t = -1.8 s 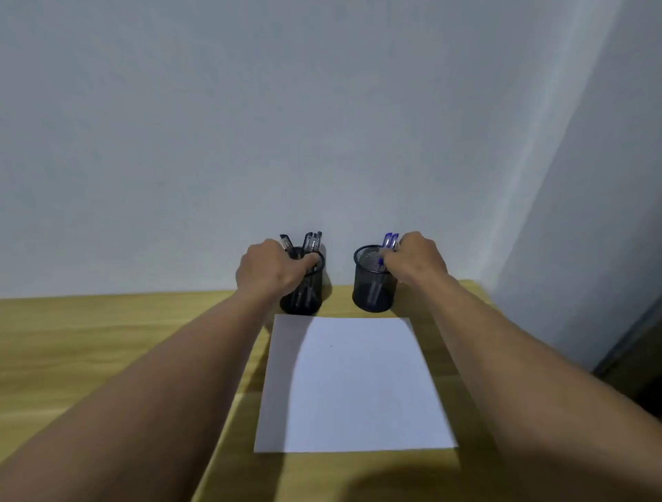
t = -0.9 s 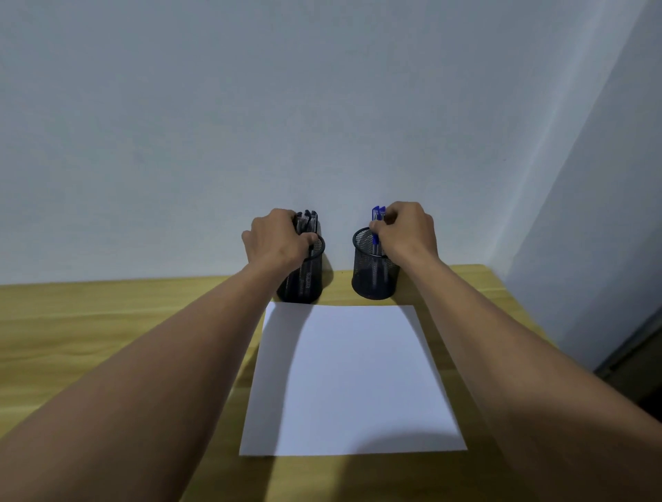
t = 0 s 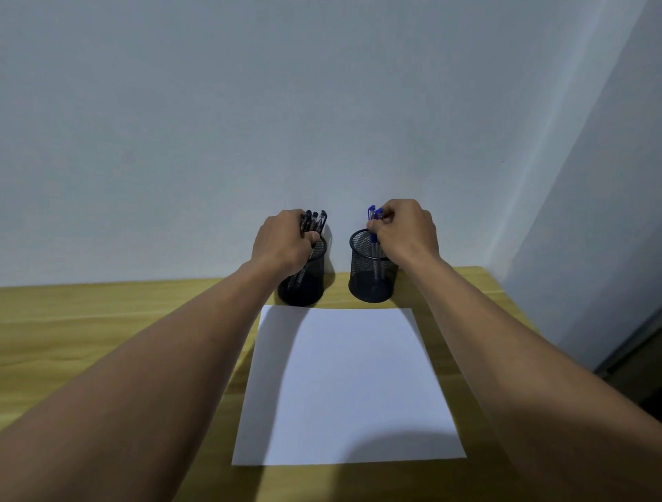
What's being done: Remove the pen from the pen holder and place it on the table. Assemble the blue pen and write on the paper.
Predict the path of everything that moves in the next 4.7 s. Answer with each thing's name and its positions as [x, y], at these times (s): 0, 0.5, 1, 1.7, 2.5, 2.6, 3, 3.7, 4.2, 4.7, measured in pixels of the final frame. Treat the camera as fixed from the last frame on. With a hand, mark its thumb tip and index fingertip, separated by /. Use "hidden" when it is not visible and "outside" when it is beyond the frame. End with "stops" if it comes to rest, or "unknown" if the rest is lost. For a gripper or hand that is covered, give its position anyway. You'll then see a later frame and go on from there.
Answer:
bunch of black pens: [310, 238] [293, 214] [156, 179] outside outside outside hidden hidden hidden hidden
blue pen: [372, 238] [378, 223] [356, 195] [206, 345] [134, 435] [122, 446] [121, 444] [114, 454] [127, 447] [141, 429]
blue pen: [378, 240] [382, 225] [364, 196] [240, 323] [180, 411] [173, 422] [168, 424] [179, 403] stops
left hand: [313, 231]/[304, 236] [304, 200]/[299, 204] [235, 147]/[229, 162] [99, 285]/[66, 273] [93, 368]/[81, 369] [89, 372]/[75, 379] [63, 385]/[49, 395] [99, 407]/[96, 391] [71, 498]/[80, 468] [78, 448]/[100, 429]
right hand: [371, 221]/[375, 226] [379, 205]/[381, 207] [372, 159]/[377, 136] [236, 305]/[252, 290] [172, 398]/[191, 398] [172, 399]/[188, 414] [168, 411]/[181, 422] [162, 424]/[162, 395] [174, 438]/[159, 445] [187, 413]/[176, 403]

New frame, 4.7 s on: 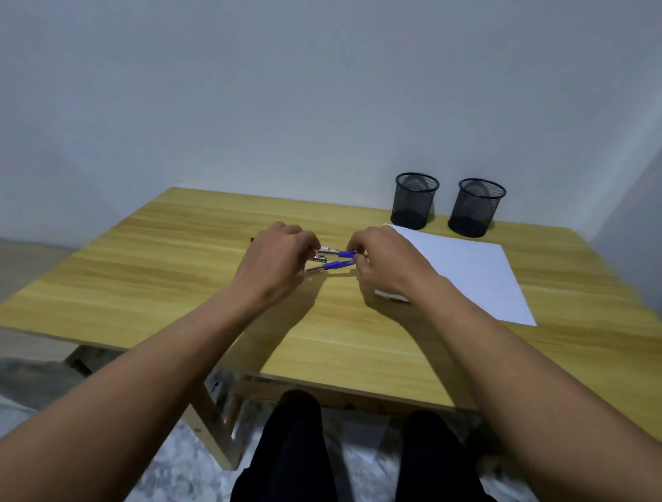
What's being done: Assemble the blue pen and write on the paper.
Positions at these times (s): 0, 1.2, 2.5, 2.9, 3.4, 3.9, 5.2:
blue pen: [335, 253] [445, 193] [429, 200] [443, 209] [438, 225] [454, 227] [437, 226]
blue pen cap: hidden hidden hidden [376, 211] [392, 225] stops
left hand: [307, 252]/[315, 248] [401, 200]/[405, 197] [389, 205]/[394, 203] [365, 215]/[370, 211] [387, 220]/[388, 221] [407, 251]/[397, 240] [405, 256]/[391, 245]
right hand: [359, 252]/[348, 250] [426, 195]/[426, 195] [412, 201]/[411, 204] [427, 210]/[426, 213] [425, 226]/[421, 229] [441, 229]/[434, 233] [415, 235]/[419, 238]

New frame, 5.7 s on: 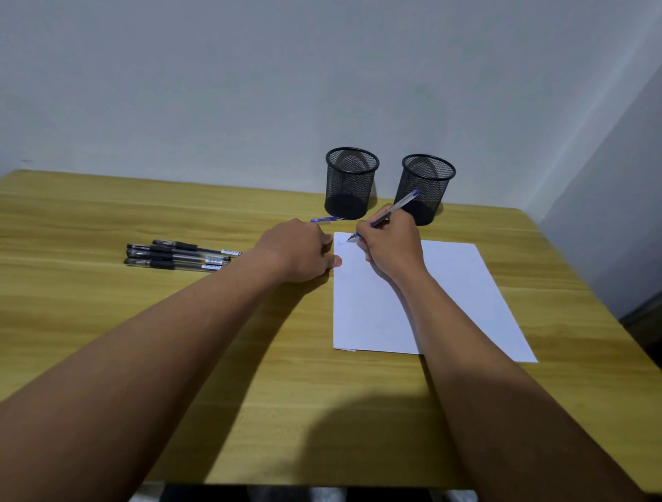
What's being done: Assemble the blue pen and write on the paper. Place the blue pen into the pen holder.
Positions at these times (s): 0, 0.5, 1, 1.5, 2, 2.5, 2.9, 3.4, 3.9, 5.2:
blue pen: [384, 215] [386, 214] [401, 196] [403, 184] [412, 162] [401, 165] [386, 172] [471, 123] [449, 160] [443, 166]
blue pen: [258, 267] [258, 267] [258, 267] [258, 267] [258, 267] [258, 267] [258, 267] [258, 267] [258, 267] [216, 300]
blue pen cap: [325, 219] [325, 219] [326, 219] [334, 192] [358, 168] hidden hidden hidden hidden hidden
left hand: [341, 256]/[325, 240] [341, 256]/[326, 240] [319, 210]/[315, 209] [326, 196]/[329, 193] [358, 172]/[360, 168] [345, 171]/[350, 165] [365, 164]/[370, 157] [432, 198]/[410, 179] [438, 199]/[416, 175] [197, 291]/[197, 279]
right hand: [360, 228]/[366, 231] [361, 220]/[366, 229] [376, 200]/[375, 208] [379, 181]/[380, 184] [383, 160]/[385, 162] [379, 163]/[378, 165] [389, 180]/[386, 176] [465, 121]/[473, 114] [449, 142]/[453, 147] [262, 277]/[249, 268]

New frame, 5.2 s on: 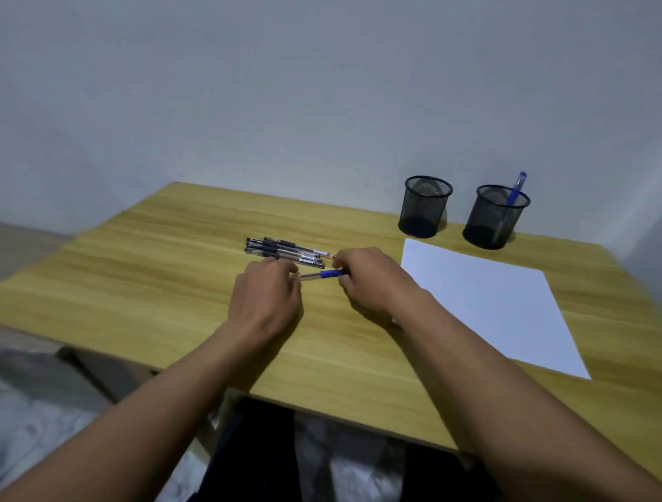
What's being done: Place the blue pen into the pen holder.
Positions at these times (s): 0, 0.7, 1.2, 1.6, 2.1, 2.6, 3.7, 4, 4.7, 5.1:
blue pen: [321, 275] [415, 207] [479, 206] [471, 205] [463, 203] [465, 202] [469, 238] [472, 236] [457, 244] [461, 245]
left hand: [298, 274]/[297, 267] [370, 213]/[362, 196] [416, 214]/[421, 209] [418, 210]/[422, 207] [413, 210]/[417, 207] [417, 211]/[420, 207] [403, 232]/[406, 231] [420, 269]/[411, 256] stops
right hand: [345, 272]/[335, 265] [399, 224]/[402, 221] [447, 212]/[448, 209] [437, 208]/[435, 212] [434, 207]/[433, 211] [434, 207]/[433, 211] [445, 236]/[440, 247] [445, 236]/[442, 246] [428, 252]/[432, 257] [433, 255]/[439, 260]

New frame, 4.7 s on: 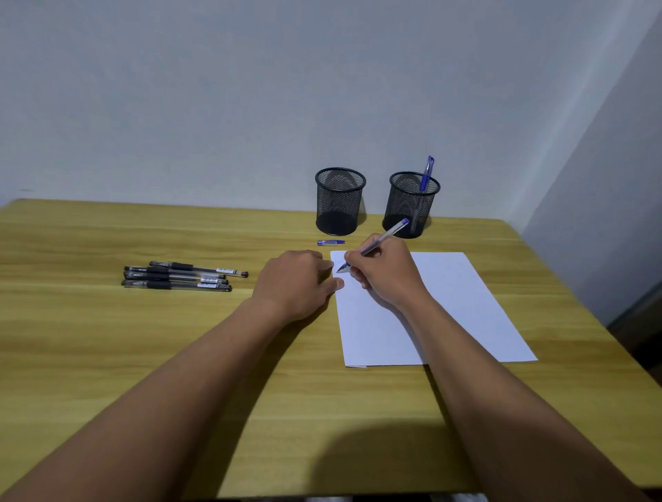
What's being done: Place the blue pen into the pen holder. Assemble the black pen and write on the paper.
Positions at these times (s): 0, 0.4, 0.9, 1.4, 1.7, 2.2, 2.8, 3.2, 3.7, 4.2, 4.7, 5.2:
blue pen: [373, 245] [377, 245] [382, 243] [397, 222] [397, 224] [394, 211] [399, 206] [411, 188] [444, 176] [435, 158] [425, 183] [426, 184]
blue pen cap: [331, 242] [331, 242] [331, 242] [334, 242] [334, 245] [351, 217] hidden hidden hidden hidden hidden hidden
left hand: [343, 275]/[332, 261] [343, 276]/[333, 258] [343, 276]/[332, 259] [324, 234]/[321, 230] [323, 239]/[327, 241] [343, 219]/[346, 214] [352, 204]/[357, 198] [370, 188]/[374, 183] [394, 180]/[388, 178] [422, 208]/[407, 192] [423, 208]/[387, 185] [294, 224]/[293, 211]
right hand: [348, 253]/[352, 258] [354, 255]/[361, 260] [356, 256]/[364, 261] [378, 226]/[373, 233] [379, 227]/[377, 228] [375, 210]/[378, 209] [380, 201]/[379, 201] [427, 186]/[428, 182] [441, 166]/[440, 166] [436, 160]/[440, 156] [437, 157]/[439, 149] [314, 205]/[313, 197]

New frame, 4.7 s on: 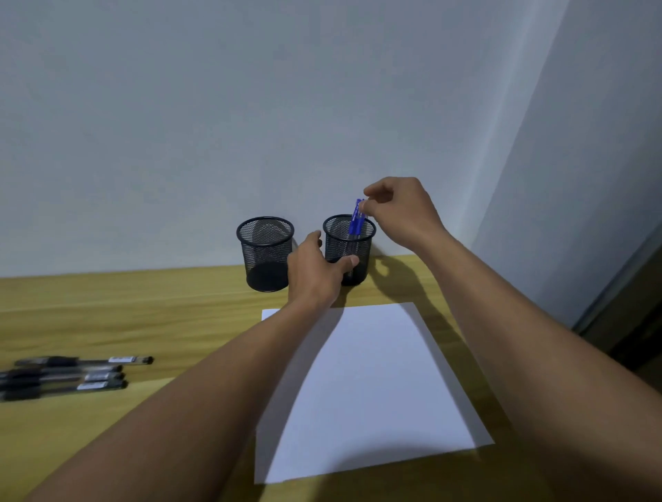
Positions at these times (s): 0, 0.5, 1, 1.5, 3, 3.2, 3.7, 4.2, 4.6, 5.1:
black pen: [83, 361] [83, 361] [103, 356] [118, 309] [282, 266] [288, 266] [293, 282] [291, 280] [292, 277] [302, 296]
left hand: [356, 256]/[318, 232] [196, 299]/[197, 281] [46, 349]/[60, 340] [64, 322]/[78, 318] [226, 279]/[229, 268] [230, 280]/[235, 272] [238, 292]/[241, 293] [236, 284]/[238, 287] [233, 282]/[233, 285] [231, 307]/[235, 304]
right hand: [362, 202]/[365, 193] [222, 273]/[223, 261] [142, 355]/[139, 364] [155, 300]/[145, 298] [249, 268]/[248, 274] [250, 272]/[247, 277] [256, 287]/[256, 291] [257, 284]/[257, 289] [263, 281]/[264, 286] [276, 306]/[273, 314]

